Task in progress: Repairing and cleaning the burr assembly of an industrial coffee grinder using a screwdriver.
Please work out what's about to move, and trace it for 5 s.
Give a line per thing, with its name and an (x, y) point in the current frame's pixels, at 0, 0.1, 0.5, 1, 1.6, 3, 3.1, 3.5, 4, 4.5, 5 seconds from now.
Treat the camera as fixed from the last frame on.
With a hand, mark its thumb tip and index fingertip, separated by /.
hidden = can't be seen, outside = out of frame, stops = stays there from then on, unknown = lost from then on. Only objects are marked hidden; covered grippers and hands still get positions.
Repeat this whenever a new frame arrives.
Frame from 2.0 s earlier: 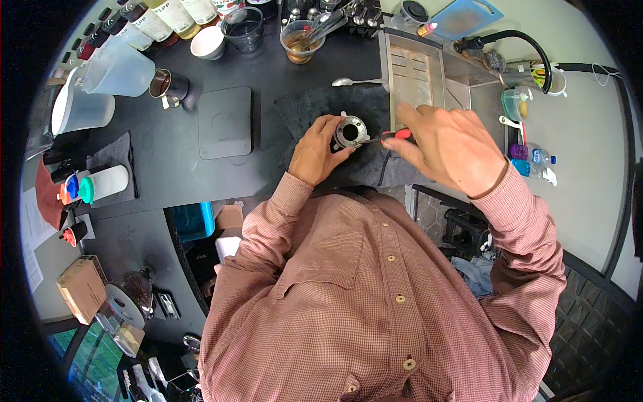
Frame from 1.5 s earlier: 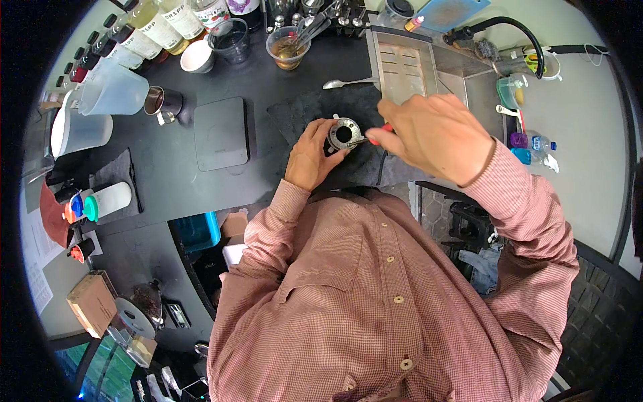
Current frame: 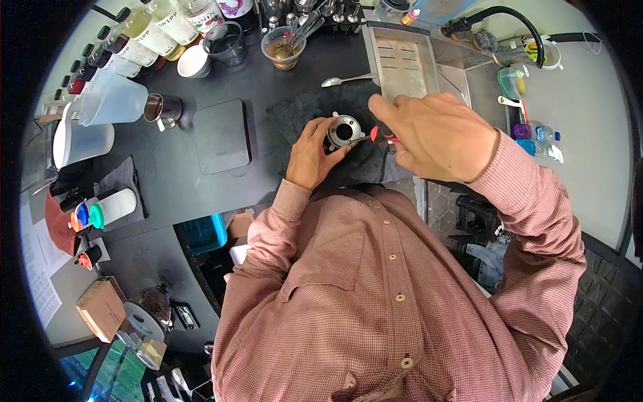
right hand: (385, 140)/(390, 115) (384, 138)/(389, 114) (396, 135)/(396, 106) (396, 141)/(403, 115) (405, 150)/(409, 115) (400, 142)/(400, 118) (398, 143)/(399, 120) (390, 144)/(401, 121) (393, 148)/(398, 113) (400, 144)/(403, 113) (397, 149)/(402, 119)

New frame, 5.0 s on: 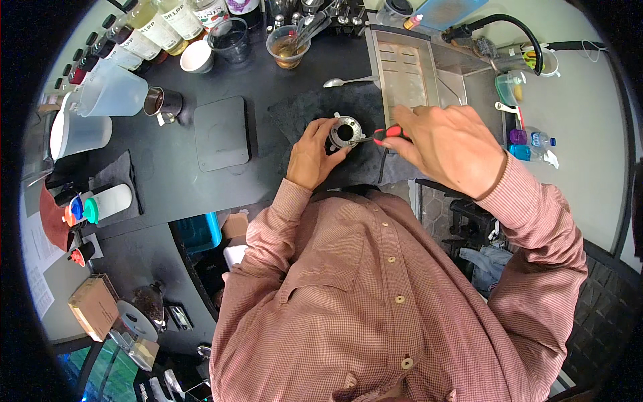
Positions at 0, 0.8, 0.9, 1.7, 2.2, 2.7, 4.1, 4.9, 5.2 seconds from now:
red and black screwdriver: (383, 135) (381, 137) (383, 138) (381, 137) (380, 139) (401, 144) (377, 188) (377, 364) (367, 382)
left hand: (346, 148)/(335, 120) (347, 148)/(336, 119) (347, 148)/(336, 119) (347, 149)/(335, 120) (349, 147)/(338, 120) (354, 149)/(340, 119) (317, 208)/(308, 186) (372, 381)/(364, 372) (368, 401)/(361, 398)
right hand: (400, 149)/(405, 120) (407, 153)/(408, 123) (410, 153)/(410, 123) (405, 147)/(411, 128) (394, 151)/(416, 145) (414, 155)/(427, 143) (398, 193)/(389, 175) (385, 363)/(376, 357) (376, 382)/(367, 376)

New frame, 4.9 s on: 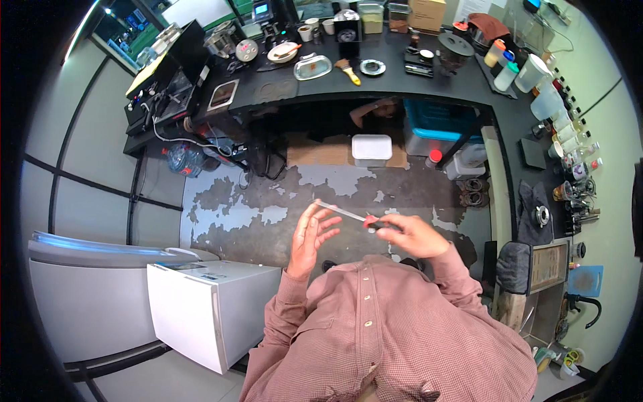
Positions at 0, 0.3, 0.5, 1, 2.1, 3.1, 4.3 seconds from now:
red and black screwdriver: (370, 222) (297, 210) (267, 192) (234, 136) (266, 121) (329, 127) (412, 289)
small metal screw: hidden hidden hidden hidden hidden (303, 82) (407, 225)
left hand: (312, 215)/(326, 209) (242, 200)/(248, 193) (215, 181)/(220, 175) (177, 116)/(188, 124) (277, 74)/(276, 70) (303, 83)/(304, 87) (404, 217)/(409, 216)
right hand: (382, 232)/(378, 225) (301, 221)/(305, 213) (269, 203)/(273, 196) (236, 139)/(236, 138) (259, 122)/(268, 122) (322, 131)/(330, 129) (406, 296)/(410, 295)

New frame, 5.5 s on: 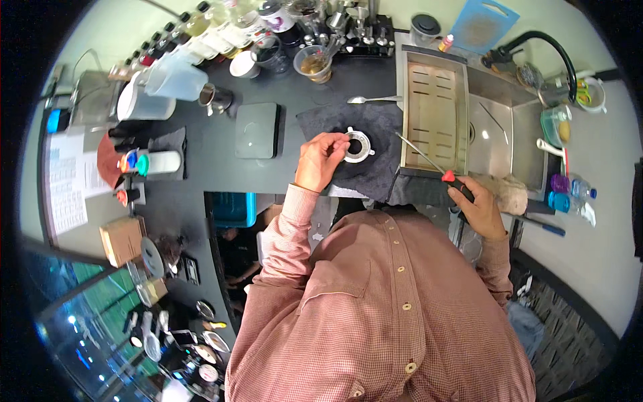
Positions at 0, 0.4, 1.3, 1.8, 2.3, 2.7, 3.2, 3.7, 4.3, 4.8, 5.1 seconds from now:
red and black screwdriver: (448, 177) (432, 203) (423, 216) (424, 208) (421, 211) (415, 205) (411, 170) (411, 163) (409, 155) (387, 139) (382, 137)
left hand: (346, 146)/(345, 138) (357, 147)/(363, 139) (357, 139)/(362, 133) (357, 141)/(361, 135) (356, 141)/(359, 134) (357, 142)/(360, 135) (362, 143)/(365, 134) (367, 144)/(368, 134) stops
right hand: (450, 193)/(453, 182) (430, 216)/(437, 209) (417, 229)/(426, 224) (418, 222)/(429, 217) (416, 223)/(425, 219) (413, 219)/(424, 209) (416, 186)/(426, 173) (417, 178)/(428, 163) (415, 169)/(426, 155) (403, 149)/(401, 135) (395, 148)/(401, 138)

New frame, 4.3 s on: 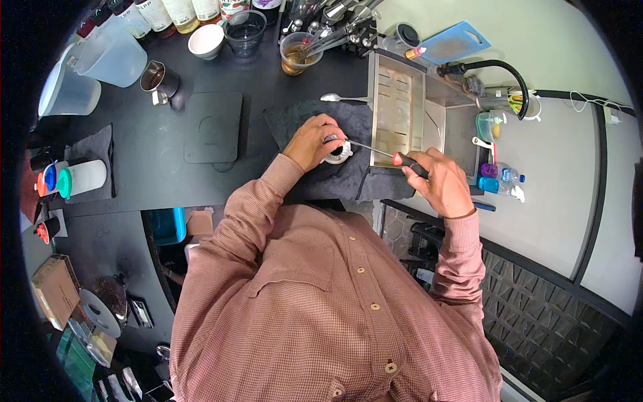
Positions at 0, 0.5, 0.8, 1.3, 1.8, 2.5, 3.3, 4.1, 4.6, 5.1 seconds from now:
red and black screwdriver: (398, 159) (387, 145) (384, 143) (389, 135) (383, 139) (388, 137) (385, 144) stops
left hand: (340, 143)/(339, 137) (340, 143)/(338, 138) (340, 143)/(339, 138) (340, 143)/(339, 138) (341, 144)/(342, 135) (357, 142)/(363, 133) (363, 144)/(368, 135) (369, 143)/(371, 136) stops
right hand: (407, 172)/(412, 159) (404, 155)/(402, 142) (399, 155)/(403, 146) (408, 144)/(414, 122) (393, 134)/(421, 137) (401, 138)/(413, 128) (395, 150)/(422, 140) (400, 143)/(426, 137) (400, 145)/(427, 135) (397, 152)/(425, 142)

